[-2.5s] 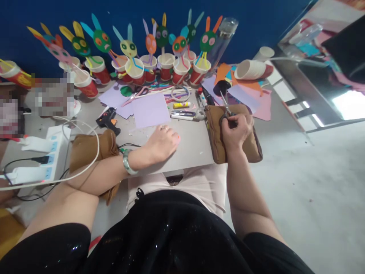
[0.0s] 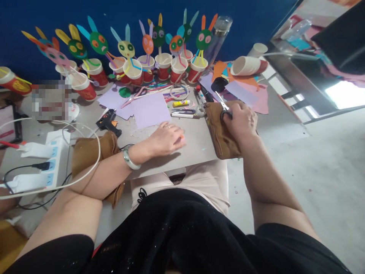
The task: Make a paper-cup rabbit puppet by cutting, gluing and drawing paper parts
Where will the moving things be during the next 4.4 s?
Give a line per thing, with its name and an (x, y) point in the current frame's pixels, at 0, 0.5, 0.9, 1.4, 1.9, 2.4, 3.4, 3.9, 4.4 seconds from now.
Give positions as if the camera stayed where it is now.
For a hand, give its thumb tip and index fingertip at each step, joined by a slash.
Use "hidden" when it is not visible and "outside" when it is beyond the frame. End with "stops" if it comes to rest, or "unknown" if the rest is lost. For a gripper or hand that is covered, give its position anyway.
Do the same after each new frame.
black-handled scissors: (224, 107) (254, 102) (260, 115) (257, 113) stops
clear pen with black grip: hidden hidden hidden hidden hidden (200, 100) (196, 134) stops
left hand: (185, 144)/(182, 137) (179, 148)/(175, 147) (180, 153)/(175, 147) (179, 153)/(175, 145) (178, 153)/(175, 145) (178, 153)/(175, 144) (180, 157)/(178, 144) stops
right hand: (225, 115)/(227, 113) (247, 110)/(250, 112) (261, 111)/(267, 111) (259, 107)/(261, 107) (214, 97)/(214, 98) (197, 96)/(202, 94) (183, 129)/(187, 129) (182, 131)/(181, 132) (180, 133)/(182, 135)

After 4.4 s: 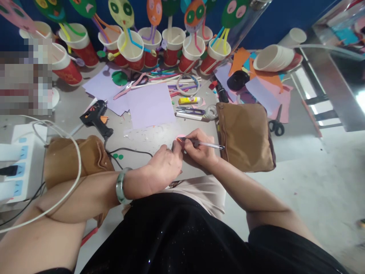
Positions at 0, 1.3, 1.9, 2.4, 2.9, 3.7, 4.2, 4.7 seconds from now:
clear pen with black grip: (201, 144) (200, 144) (201, 144) (201, 144) (202, 144) (203, 144) (209, 143) (211, 143)
right hand: (184, 139)/(185, 141) (183, 140)/(184, 142) (184, 139)/(184, 142) (184, 139)/(185, 142) (184, 139)/(186, 142) (185, 139)/(187, 142) (191, 137)/(192, 141) (193, 139)/(195, 141)

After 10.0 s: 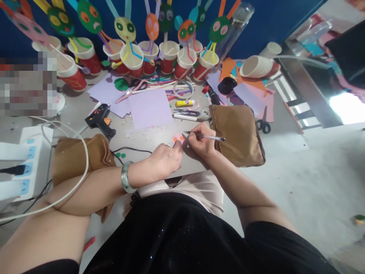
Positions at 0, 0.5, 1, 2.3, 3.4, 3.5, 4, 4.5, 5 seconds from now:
left hand: (178, 163)/(179, 148) (178, 163)/(179, 146) (178, 163)/(178, 147) (178, 164)/(178, 147) (179, 164)/(178, 146) (179, 164)/(179, 146) (180, 163)/(179, 147) (181, 158)/(181, 161) (181, 159)/(181, 162)

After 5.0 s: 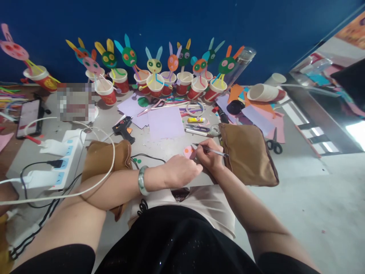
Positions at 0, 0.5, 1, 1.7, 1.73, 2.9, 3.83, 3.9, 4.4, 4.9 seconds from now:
clear pen with black grip: (210, 150) (210, 150) (210, 149) (210, 150) (210, 150) (210, 150) (214, 152) (216, 152) (214, 158) (209, 159)
left hand: (192, 170)/(191, 173) (191, 170)/(191, 166) (203, 167)/(202, 169) (194, 170)/(194, 172) (193, 169)/(193, 172) (185, 167)/(192, 165) (184, 168)/(191, 165) (184, 168)/(191, 164) (182, 166)/(190, 156) (182, 166)/(189, 157)
right hand: (199, 145)/(200, 148) (199, 145)/(200, 148) (199, 146)/(200, 148) (199, 145)/(200, 148) (199, 145)/(200, 148) (199, 146)/(200, 148) (202, 145)/(203, 147) (203, 146)/(204, 147) (201, 152)/(201, 154) (197, 153)/(198, 155)

